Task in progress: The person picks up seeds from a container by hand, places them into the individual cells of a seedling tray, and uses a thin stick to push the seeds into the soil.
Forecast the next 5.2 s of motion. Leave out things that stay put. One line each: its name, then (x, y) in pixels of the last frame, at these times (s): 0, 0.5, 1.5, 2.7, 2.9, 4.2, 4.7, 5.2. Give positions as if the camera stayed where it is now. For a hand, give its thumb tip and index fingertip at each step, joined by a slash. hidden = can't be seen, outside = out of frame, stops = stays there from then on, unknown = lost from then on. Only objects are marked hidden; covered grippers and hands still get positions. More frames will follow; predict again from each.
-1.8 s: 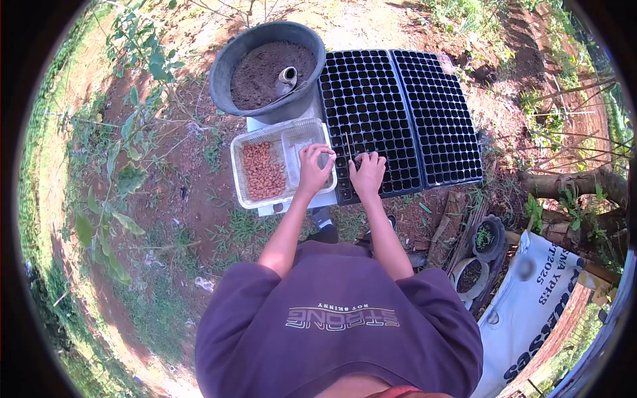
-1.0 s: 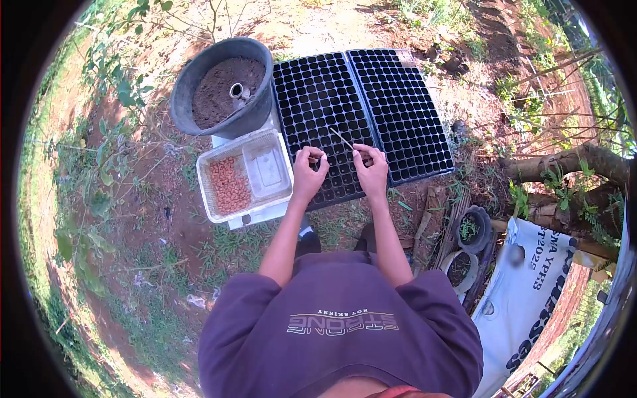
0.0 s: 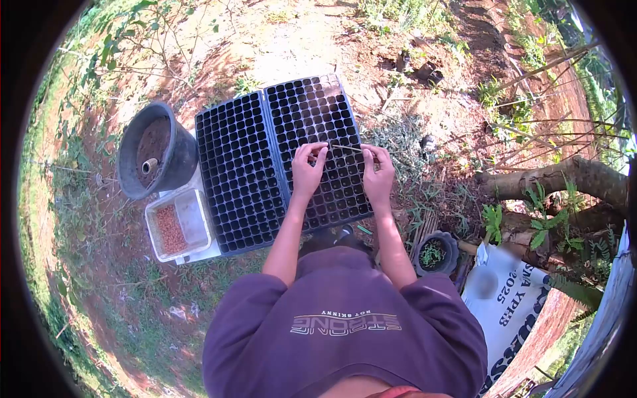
thin wooden stick: (347, 148) (348, 129) (340, 85) stops
small pinkish seed: (326, 146) (318, 124) (320, 95) stops
left hand: (326, 149)/(325, 144) (317, 125)/(316, 122) (319, 99)/(318, 93) stops
right hand: (366, 150)/(364, 145) (367, 123)/(370, 112) (349, 91)/(351, 84) stops

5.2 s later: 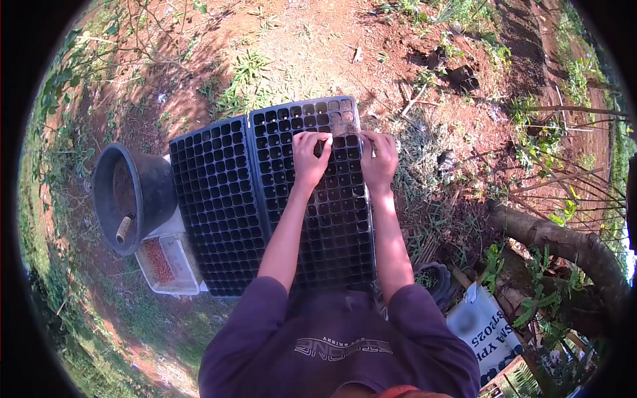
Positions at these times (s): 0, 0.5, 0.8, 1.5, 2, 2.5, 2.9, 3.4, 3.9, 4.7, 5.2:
thin wooden stick: (354, 132) (358, 130) (356, 128) (355, 127) (357, 129) (358, 128) (372, 137) (377, 139) (375, 139) stops
small pinkish seed: (330, 136) (331, 137) (330, 137) (331, 137) (332, 137) (334, 137) (342, 132) (348, 127) hidden hidden (350, 129)
left hand: (329, 141)/(327, 137) (330, 141)/(329, 137) (329, 141)/(327, 138) (330, 141)/(328, 137) (332, 141)/(330, 138) (332, 140)/(330, 138) (339, 136)/(339, 133) (346, 131)/(346, 127) (339, 139)/(346, 129) (336, 139)/(349, 128) (324, 139)/(327, 124)
right hand: (366, 137)/(365, 134) (367, 135)/(367, 131) (366, 135)/(366, 131) (366, 134)/(365, 129) (366, 135)/(365, 131) (367, 135)/(369, 131) (377, 147)/(382, 146) (382, 148)/(389, 145) (377, 151)/(384, 147) stops

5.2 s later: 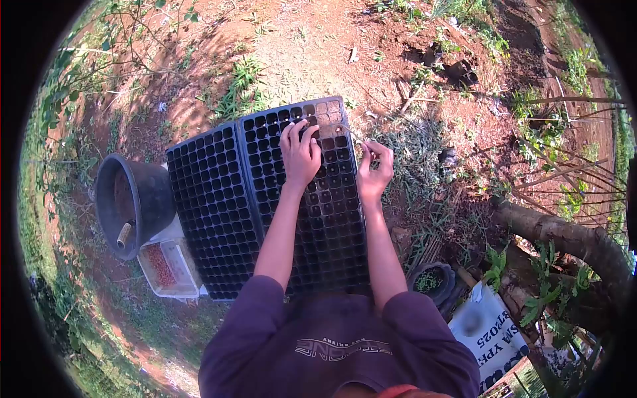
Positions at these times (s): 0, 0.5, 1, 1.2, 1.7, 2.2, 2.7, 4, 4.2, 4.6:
right hand: (364, 149)/(368, 144) (360, 146)/(363, 141) (356, 144)/(359, 141) (363, 145)/(366, 142) (357, 148)/(359, 144) (353, 146)/(355, 142) (354, 147)/(355, 143) (358, 147)/(359, 142) (359, 145)/(359, 140) (354, 143)/(353, 139)

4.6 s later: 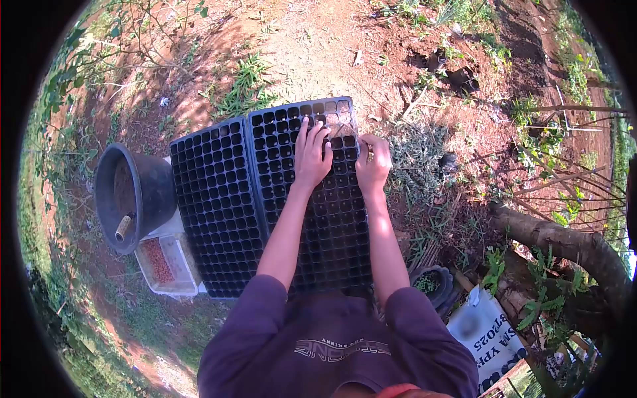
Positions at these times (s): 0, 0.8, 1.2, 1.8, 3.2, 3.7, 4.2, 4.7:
thin wooden stick: (356, 133) (356, 136) (356, 141) (360, 139) (359, 146) (359, 145) (374, 163) (338, 197)
left hand: (327, 143)/(327, 130) (327, 141)/(326, 126) (328, 142)/(328, 127) (328, 144)/(327, 128) (329, 145)/(330, 131) (328, 146)/(327, 132) (324, 167)/(319, 146) (284, 226)/(283, 216)
right hand: (364, 142)/(363, 138) (365, 147)/(365, 142) (364, 149)/(365, 145) (367, 148)/(370, 143) (366, 153)/(367, 148) (365, 152)/(367, 148) (380, 175)/(385, 172) (355, 215)/(361, 212)

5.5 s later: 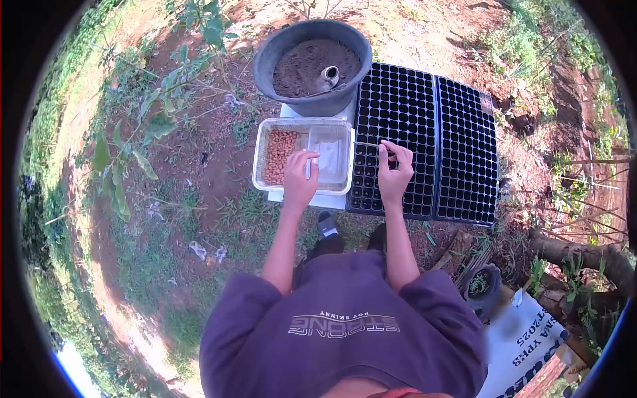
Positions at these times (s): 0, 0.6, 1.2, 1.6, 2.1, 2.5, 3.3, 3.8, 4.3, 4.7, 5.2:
thin wooden stick: (371, 145) (388, 157) stops
left hand: (314, 162)/(316, 156) (354, 170)/(357, 163) (368, 167)/(369, 159) (366, 166)/(366, 157) (306, 169)/(306, 164) (266, 160)/(266, 152) (282, 157)/(286, 149) (298, 147)/(297, 138) (300, 145)/(298, 140) (276, 144)/(276, 140) (285, 148)/(289, 141)
right hand: (382, 147)/(384, 142) (393, 174)/(398, 175) (396, 173)/(400, 173) (394, 171)/(398, 169) (344, 167)/(346, 166) (296, 168)/(296, 162) (295, 157)/(296, 150) (303, 146)/(306, 139) (310, 149)/(312, 143) (311, 158)/(312, 148) (305, 154)/(300, 142)

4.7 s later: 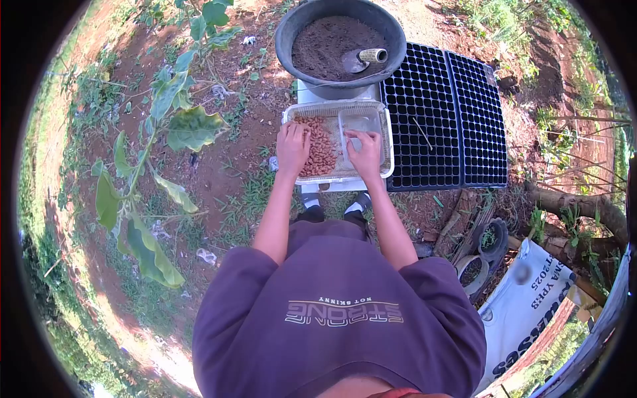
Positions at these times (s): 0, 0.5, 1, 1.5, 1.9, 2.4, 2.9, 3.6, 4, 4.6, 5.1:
small pinkish seed: hidden hidden hidden hidden hidden (341, 127) (347, 131) (370, 141) (439, 158) (423, 157) (416, 142)
left hand: (308, 133)/(308, 128) (313, 136)/(315, 127) (309, 141)/(311, 133) (306, 134)/(308, 127) (310, 130)/(312, 121) (338, 132)/(337, 124) (345, 138)/(343, 128) (367, 144)/(364, 136) (436, 161)/(435, 155) (423, 159)/(420, 156) (415, 142)/(412, 138)
right hand: (349, 143)/(348, 133) (335, 138)/(329, 127) (328, 134)/(324, 124) (323, 128)/(316, 123) (321, 130)/(320, 124) (345, 130)/(345, 123) (348, 136)/(350, 131) (370, 148)/(374, 141) (440, 164)/(446, 159) (444, 157)/(446, 152) (429, 147)/(433, 146)

